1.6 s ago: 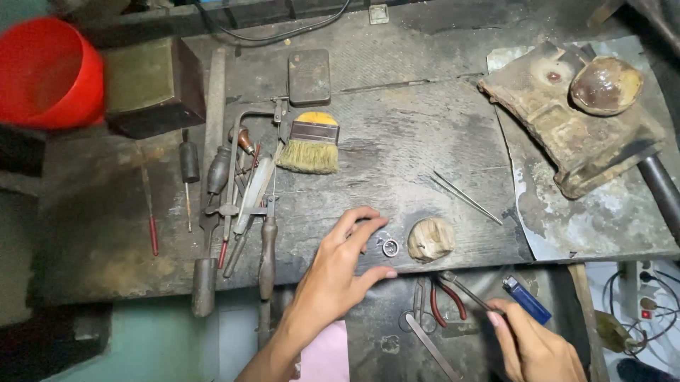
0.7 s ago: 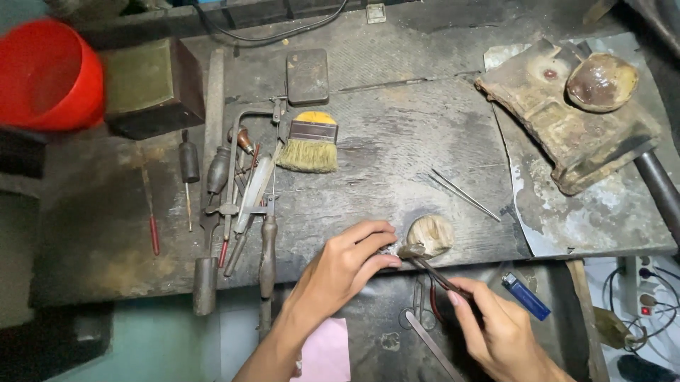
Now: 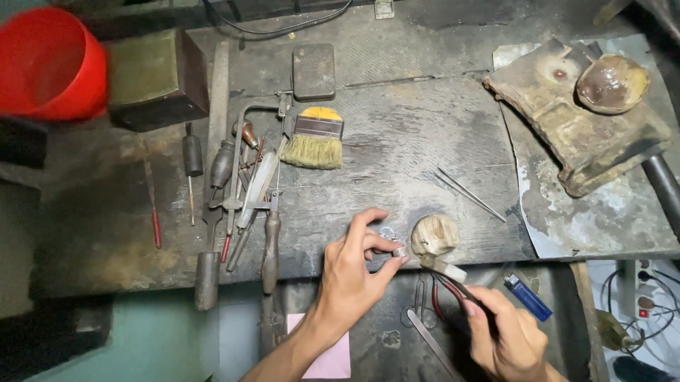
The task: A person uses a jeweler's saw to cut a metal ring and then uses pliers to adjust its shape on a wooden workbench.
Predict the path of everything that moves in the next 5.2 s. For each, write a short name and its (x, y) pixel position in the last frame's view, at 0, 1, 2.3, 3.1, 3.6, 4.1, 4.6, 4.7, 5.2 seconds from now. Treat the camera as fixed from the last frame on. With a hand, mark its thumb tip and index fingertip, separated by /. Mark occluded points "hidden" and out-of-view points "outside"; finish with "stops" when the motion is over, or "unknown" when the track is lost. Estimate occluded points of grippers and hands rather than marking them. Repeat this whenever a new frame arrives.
silver metal ring: (398, 250) (398, 251) (391, 248) (387, 245) (387, 244) (387, 244) (382, 245) (382, 245) (385, 250)
small metal hammer: (459, 284) (435, 271) (461, 267) (433, 270) (461, 276) (441, 267) (454, 264) (452, 263) (440, 263)
left hand: (406, 258)/(386, 217) (398, 256)/(384, 220) (403, 258)/(391, 236) (389, 252)/(382, 228) (388, 249)/(373, 231) (389, 251)/(377, 234) (389, 265)/(385, 219) (387, 263)/(384, 214) (394, 260)/(388, 241)
right hand: (473, 304)/(474, 287) (457, 297)/(454, 277) (479, 293)/(479, 277) (448, 295)/(445, 276) (472, 296)/(474, 283) (461, 291)/(455, 273) (472, 288)/(471, 272) (470, 289)/(470, 272) (459, 288)/(456, 269)

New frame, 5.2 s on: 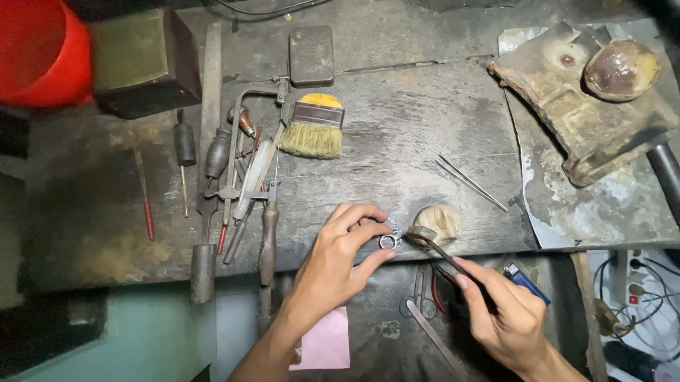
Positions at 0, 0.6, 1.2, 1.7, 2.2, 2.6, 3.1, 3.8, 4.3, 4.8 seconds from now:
silver metal ring: (387, 242) (403, 248) (404, 248) (390, 239) (389, 238) (395, 246) (394, 242) (393, 241) stops
small metal hammer: (443, 255) (443, 268) (486, 291) (481, 265) (460, 258) (451, 261) (432, 261) (464, 275) (473, 258) (471, 259)
left hand: (396, 252)/(390, 232) (402, 252)/(385, 227) (408, 252)/(387, 223) (399, 258)/(387, 231) (400, 252)/(390, 228) (413, 261)/(391, 238) (409, 252)/(390, 227) (408, 252)/(386, 232) (402, 250)/(391, 227) (403, 267)/(395, 205)
right hand: (462, 280)/(459, 261) (472, 296)/(467, 278) (503, 304)/(504, 292) (499, 287)/(501, 276) (481, 283)/(480, 269) (471, 282)/(467, 267) (453, 285)/(446, 267) (470, 292)/(474, 277) (488, 278)/(485, 265) (485, 276)/(483, 265)

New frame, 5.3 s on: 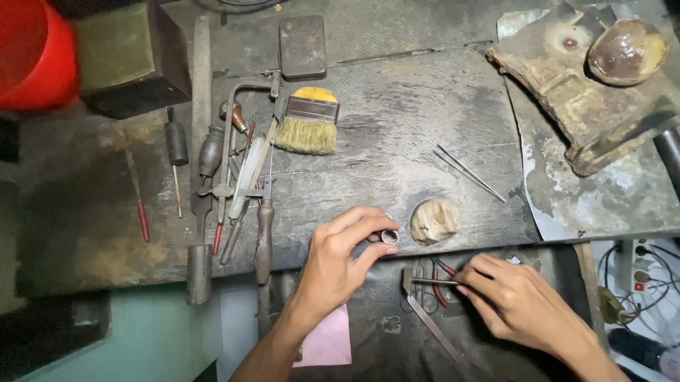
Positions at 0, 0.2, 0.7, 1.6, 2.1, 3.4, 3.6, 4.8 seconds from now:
silver metal ring: (390, 237) (397, 242) (430, 270) (405, 236) (402, 240) (404, 227) stops
small metal hammer: (438, 281) (439, 281) (453, 282) stops
jeweler's saw: (249, 192) (249, 192) (249, 192) (249, 192) (248, 192) (504, 247) (511, 257) (432, 273)
translucent white plastic tube: (249, 175) (249, 175) (249, 175) (249, 175) (249, 175) (246, 187) (216, 211) (345, 215)
left hand: (396, 244)/(397, 228) (404, 250)/(407, 229) (426, 280)/(426, 265) (406, 246)/(410, 242) (411, 250)/(400, 247) (266, 216)/(241, 196) (222, 240)/(210, 230) (329, 251)/(341, 235)
right hand: (460, 289)/(464, 285) (459, 288)/(466, 290) (450, 290)/(470, 259) (455, 237)/(466, 234) (265, 239)/(245, 222) (497, 315)/(471, 318) (488, 338)/(496, 316) (459, 352)/(468, 332)

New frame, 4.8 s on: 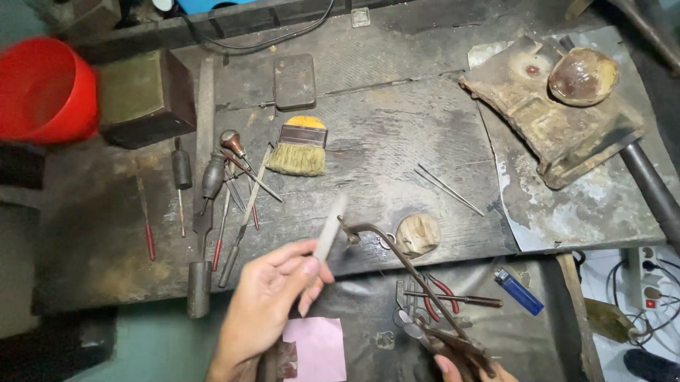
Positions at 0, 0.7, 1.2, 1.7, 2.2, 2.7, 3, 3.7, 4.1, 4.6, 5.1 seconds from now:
silver metal ring: (387, 241) (387, 241) (425, 211) stops
jeweler's saw: (425, 289) (525, 259) (482, 239) (454, 220) (453, 225) (457, 239) (464, 250) (463, 248) (453, 222) (460, 250) (454, 221)
translucent white plastic tube: (329, 231) (262, 226) stops
left hand: (316, 265)/(328, 250) (379, 258)/(381, 223) (419, 215)/(427, 212) (417, 211)/(407, 213) (418, 211)/(405, 216) (416, 215)/(406, 218) stops
right hand: (453, 368)/(463, 348) (488, 344)/(526, 298) (469, 312)/(488, 296) (454, 286)/(455, 267) (453, 293)/(455, 274) (460, 306)/(460, 286) (465, 321)/(463, 297) (469, 316)/(466, 294) (453, 293)/(456, 269) (466, 324)/(463, 300) (453, 294)/(454, 267)

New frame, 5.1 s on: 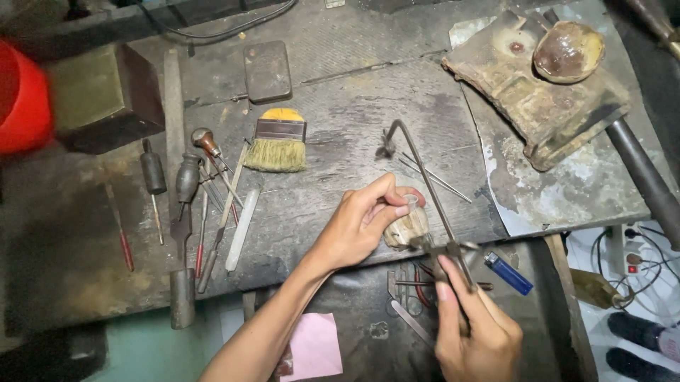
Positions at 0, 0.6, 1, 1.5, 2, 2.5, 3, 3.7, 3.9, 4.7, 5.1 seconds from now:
jeweler's saw: (442, 212) (448, 228) (440, 209) (446, 241) (436, 207) (446, 249) (438, 208) (442, 218) (447, 234) (436, 223) (446, 244)
right hand: (444, 285)/(445, 259) (454, 298)/(452, 276) (444, 284)/(445, 257) (456, 314)/(450, 287) (438, 283)/(440, 253) (457, 331)/(450, 297) (439, 284)/(439, 256) (442, 294)/(443, 267) (455, 304)/(450, 280) (445, 301)/(443, 275) (456, 320)/(451, 291)

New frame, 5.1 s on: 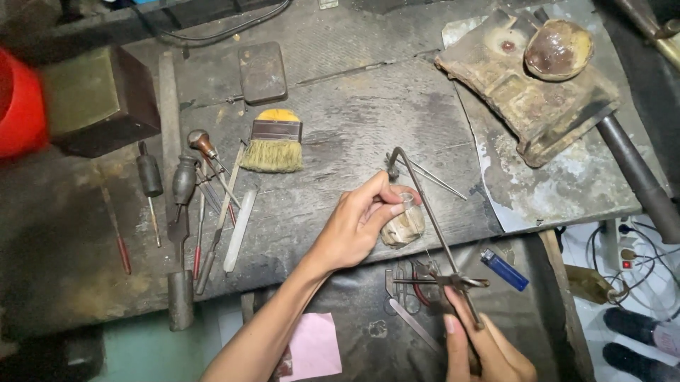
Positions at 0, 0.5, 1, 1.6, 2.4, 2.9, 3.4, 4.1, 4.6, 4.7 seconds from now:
silver metal ring: (407, 199) (408, 198) (407, 199) (408, 199) (407, 198) (407, 202) (403, 200) (412, 257) (403, 255) (402, 254)
jeweler's saw: (442, 241) (431, 216) (440, 234) (442, 235) (428, 234) (497, 230) (476, 214) (464, 201) stops
left hand: (400, 205)/(391, 210) (401, 203)/(392, 210) (400, 204)/(390, 209) (400, 203)/(392, 209) (396, 206)/(389, 209) (400, 207)/(394, 211) (397, 207)/(387, 189) (400, 258)/(398, 247) (398, 266)/(397, 252) (399, 266)/(396, 249)
right hand: (453, 315)/(447, 287) (442, 292)/(440, 267) (453, 306)/(447, 282) (456, 308)/(447, 283) (441, 302)/(443, 284) (490, 311)/(493, 286) (524, 251)/(524, 230) (430, 267)/(436, 242) (414, 261)/(417, 251) (412, 260)/(415, 249)

